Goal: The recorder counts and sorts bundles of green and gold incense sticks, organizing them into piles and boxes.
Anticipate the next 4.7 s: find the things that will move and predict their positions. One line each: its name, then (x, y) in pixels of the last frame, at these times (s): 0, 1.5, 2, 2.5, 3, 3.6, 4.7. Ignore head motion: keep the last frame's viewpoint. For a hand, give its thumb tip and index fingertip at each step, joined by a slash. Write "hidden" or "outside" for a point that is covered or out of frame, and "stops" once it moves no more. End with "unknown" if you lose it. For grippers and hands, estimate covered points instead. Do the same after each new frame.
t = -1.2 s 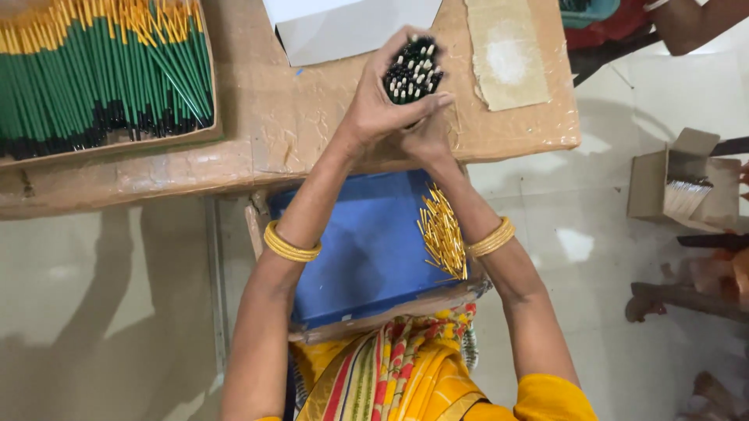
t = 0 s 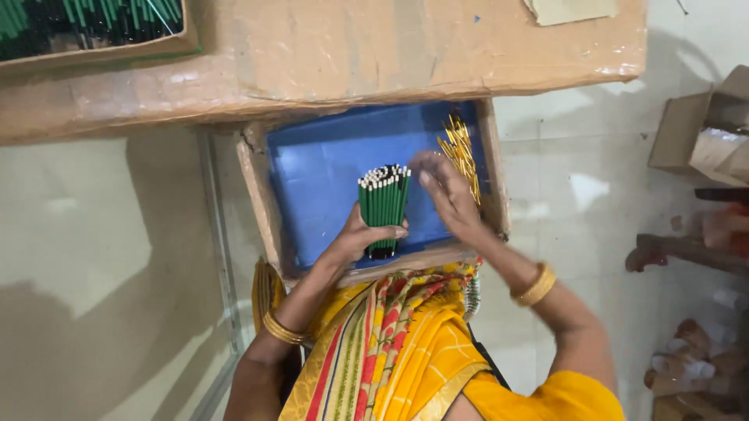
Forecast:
bundle of green sticks: (383, 210) (381, 214) (377, 216) (373, 218) (378, 217) (375, 217) (365, 215)
smaller bunch of green sticks: hidden (420, 254) (418, 246) (417, 251) (425, 209) (425, 208) (412, 243)
left hand: (400, 231)/(402, 212) (399, 222)/(395, 210) (391, 224)/(390, 212) (390, 227)/(390, 211) (400, 230)/(396, 210) (395, 227)/(394, 211) (385, 220)/(380, 208)
right hand: (416, 181)/(412, 162) (409, 257)/(399, 236) (414, 248)/(395, 235) (404, 244)/(398, 229) (402, 209)/(407, 208) (400, 214)/(409, 220) (398, 254)/(383, 228)

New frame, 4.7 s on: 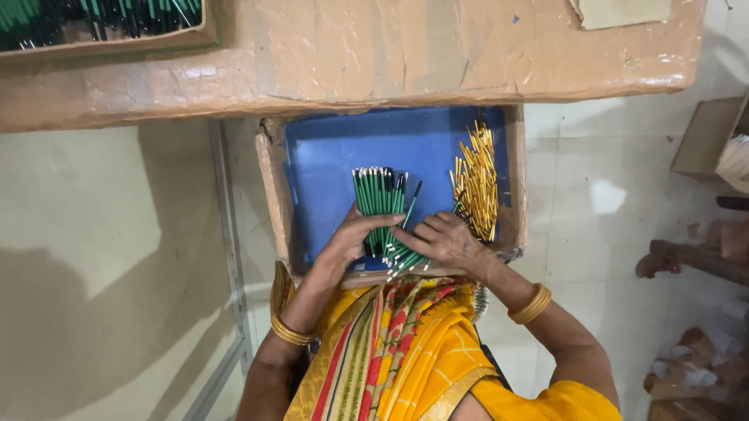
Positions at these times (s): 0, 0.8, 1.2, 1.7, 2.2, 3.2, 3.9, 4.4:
smaller bunch of green sticks: (425, 243) (442, 207) (439, 207) (424, 239) (424, 237) (420, 240) (434, 203) (417, 248)
right hand: (410, 253)/(397, 227) (424, 201)/(427, 198) (429, 210)/(428, 211) (418, 245)/(400, 234) (412, 235)/(399, 227) (415, 255)/(400, 232) (413, 206)/(417, 207) (407, 257)/(401, 228)

